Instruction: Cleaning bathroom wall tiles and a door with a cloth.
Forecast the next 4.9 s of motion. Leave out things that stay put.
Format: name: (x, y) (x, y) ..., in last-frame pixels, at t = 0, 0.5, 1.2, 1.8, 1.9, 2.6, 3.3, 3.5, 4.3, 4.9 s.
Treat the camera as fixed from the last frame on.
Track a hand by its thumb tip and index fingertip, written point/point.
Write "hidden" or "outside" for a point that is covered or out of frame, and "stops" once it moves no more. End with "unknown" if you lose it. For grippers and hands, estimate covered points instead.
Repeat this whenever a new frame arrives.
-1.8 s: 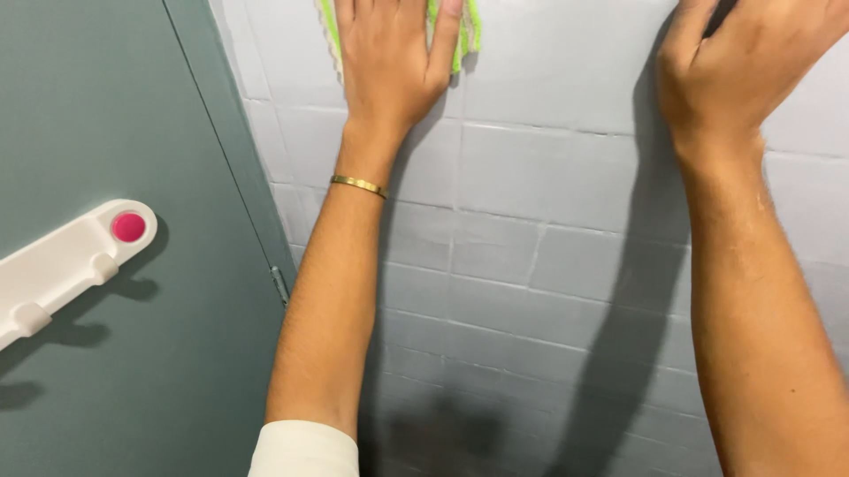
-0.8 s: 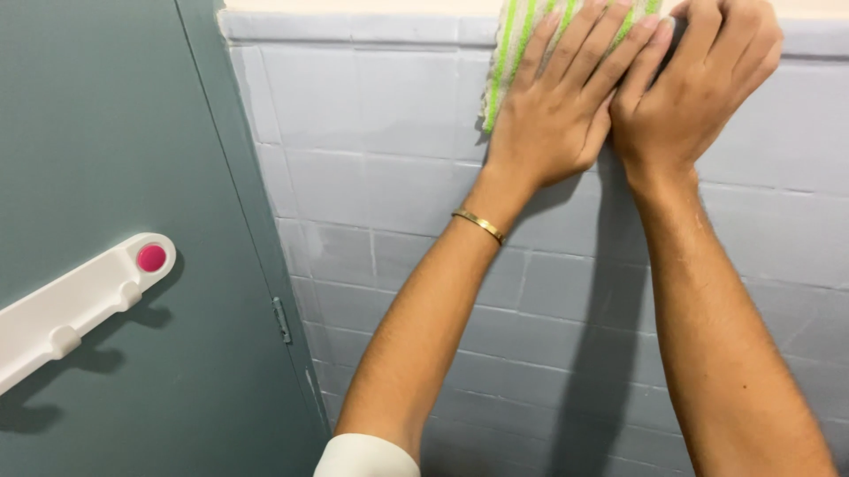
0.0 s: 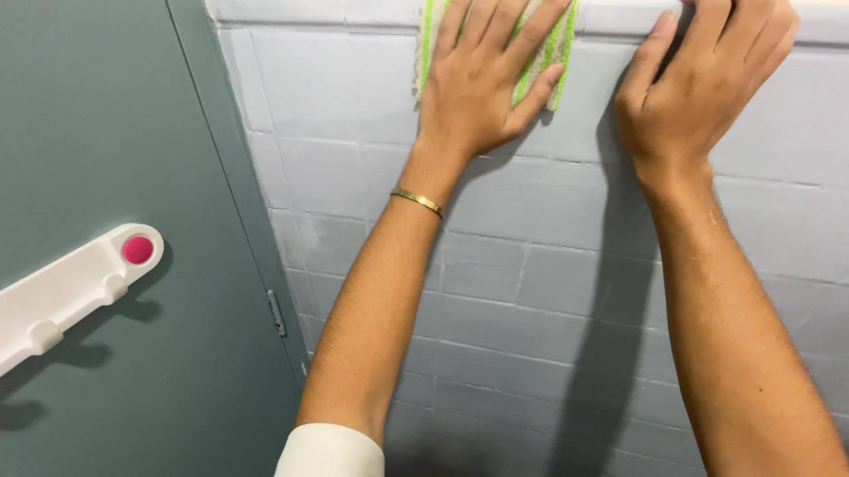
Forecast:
green and white striped cloth: (496, 42) (425, 45) (317, 42) (280, 46) (281, 45) (441, 45) (495, 52) (466, 58) (326, 52) (263, 48)
left hand: (561, 60)/outside (488, 53)/(470, 1) (373, 41)/outside (341, 43)/outside (343, 42)/outside (507, 58)/outside (539, 38)/outside (508, 48)/outside (346, 27)/outside (280, 29)/outside
right hand: (664, 21)/outside (666, 25)/outside (669, 22)/outside (653, 26)/(673, 2) (647, 27)/(666, 0) (640, 28)/outside (639, 26)/outside (641, 27)/outside (640, 31)/outside (649, 29)/outside

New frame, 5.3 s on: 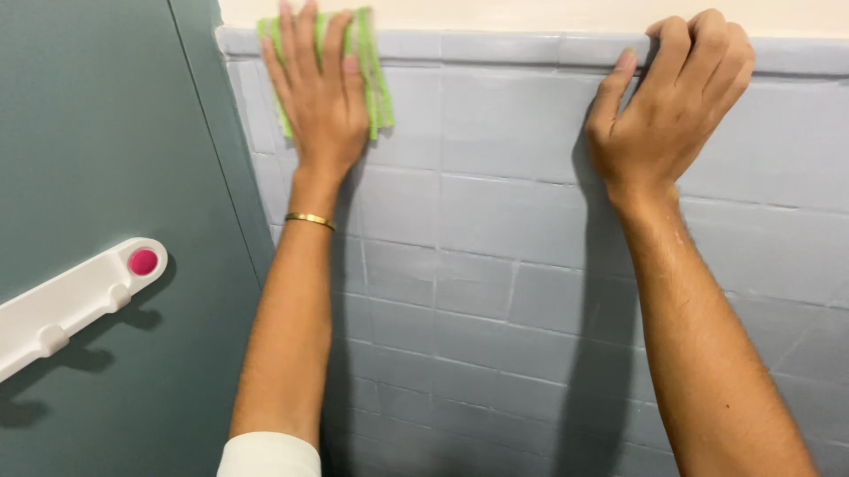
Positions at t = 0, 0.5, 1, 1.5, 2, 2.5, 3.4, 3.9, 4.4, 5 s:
green and white striped cloth: (326, 74) (464, 85) (553, 86) (479, 89) (381, 103) (370, 101) (354, 97) (489, 111) (574, 100) (597, 101)
left hand: (351, 56)/(344, 10) (503, 72)/(500, 21) (603, 79)/(608, 24) (521, 67)/(519, 28) (409, 73)/(404, 42) unknown
right hand: (628, 60)/(647, 33) (627, 62)/(646, 36) (629, 58)/(654, 27) (632, 54)/(687, 2) (634, 73)/(663, 27) unknown

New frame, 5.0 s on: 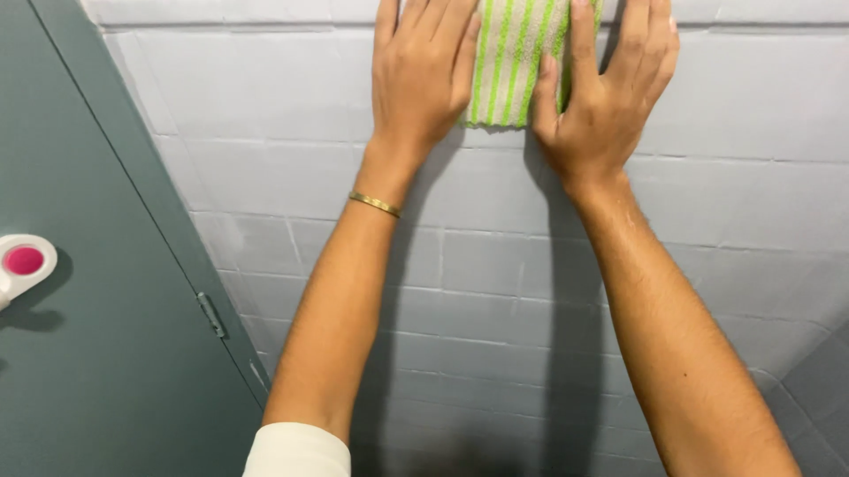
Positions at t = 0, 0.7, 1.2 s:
green and white striped cloth: (528, 57) (541, 72) (574, 74)
left hand: (481, 28)/outside (472, 44)/(474, 18) unknown
right hand: (550, 55)/outside (483, 59)/(488, 13) (529, 53)/(539, 10)

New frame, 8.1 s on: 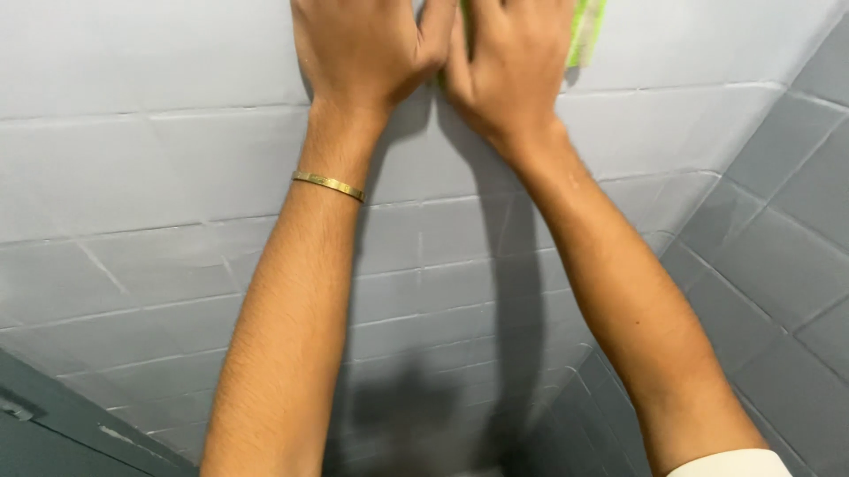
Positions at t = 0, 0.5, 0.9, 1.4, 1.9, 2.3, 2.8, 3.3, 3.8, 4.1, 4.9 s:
green and white striped cloth: hidden (536, 14) outside outside (773, 11) (731, 6) (648, 2) (566, 3) (613, 24) (659, 31) (749, 30)

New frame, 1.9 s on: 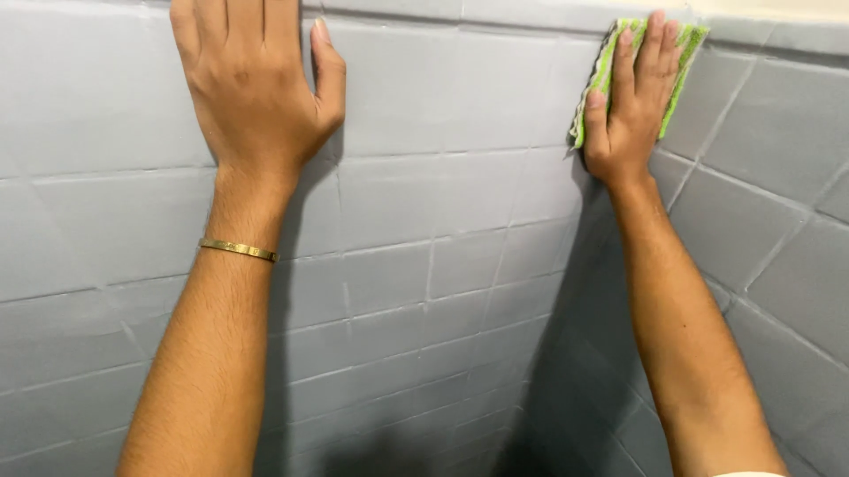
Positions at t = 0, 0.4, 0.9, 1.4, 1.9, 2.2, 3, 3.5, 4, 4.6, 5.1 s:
green and white striped cloth: (637, 82) (606, 77) (534, 71) (462, 70) (505, 88) (546, 95) (617, 98) (556, 127) (447, 117) (444, 144) (471, 159)
left hand: (315, 22)/outside (325, 19)/outside (347, 11)/outside (369, 7)/outside (339, 25)/(330, 4) (323, 35)/(316, 21) (296, 60)/(286, 76) (310, 58)/(300, 81) unknown
right hand: (590, 87)/(623, 30) (569, 76)/(605, 21) (508, 46)/outside (414, 59)/(409, 4) (466, 74)/(466, 28) (517, 82)/(518, 41) (601, 82)/(608, 49) (526, 114)/(542, 73) (401, 116)/(404, 64) (395, 138)/(394, 94) (425, 157)/(428, 116)

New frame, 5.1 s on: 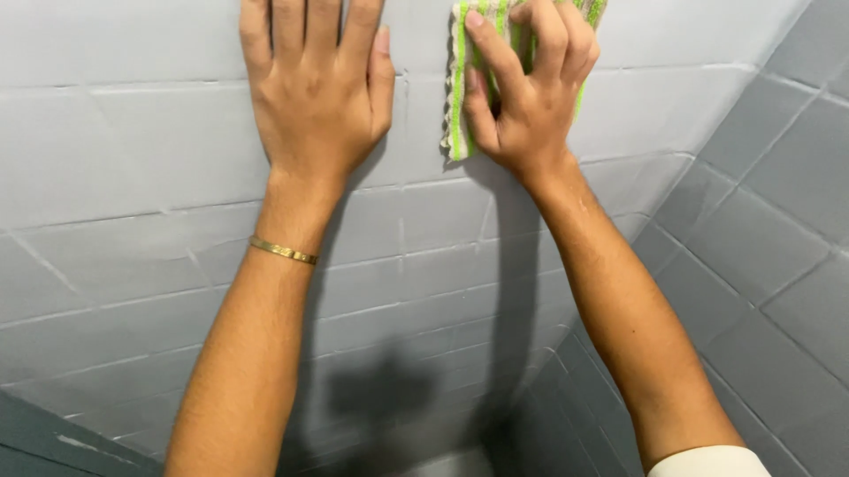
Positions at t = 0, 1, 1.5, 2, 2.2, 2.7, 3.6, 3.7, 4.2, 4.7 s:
green and white striped cloth: (521, 73) (624, 64) (699, 65) (672, 77) (617, 77) (517, 108) (544, 106) (548, 106) (582, 103) (627, 113)
left hand: (378, 26)/outside (333, 53)/outside (336, 57)/outside (362, 58)/outside (375, 51)/outside (427, 75)/(434, 6) (409, 77)/(436, 3) (401, 76)/(426, 3) (357, 87)/(367, 18) (340, 101)/(342, 37)
right hand: (466, 73)/(471, 18) (580, 58)/(600, 7) (667, 55)/(698, 1) (632, 71)/(674, 15) (571, 70)/(610, 11) (461, 103)/(475, 47) (486, 109)/(497, 57) (493, 106)/(503, 53) (531, 101)/(545, 52) (580, 111)/(601, 63)

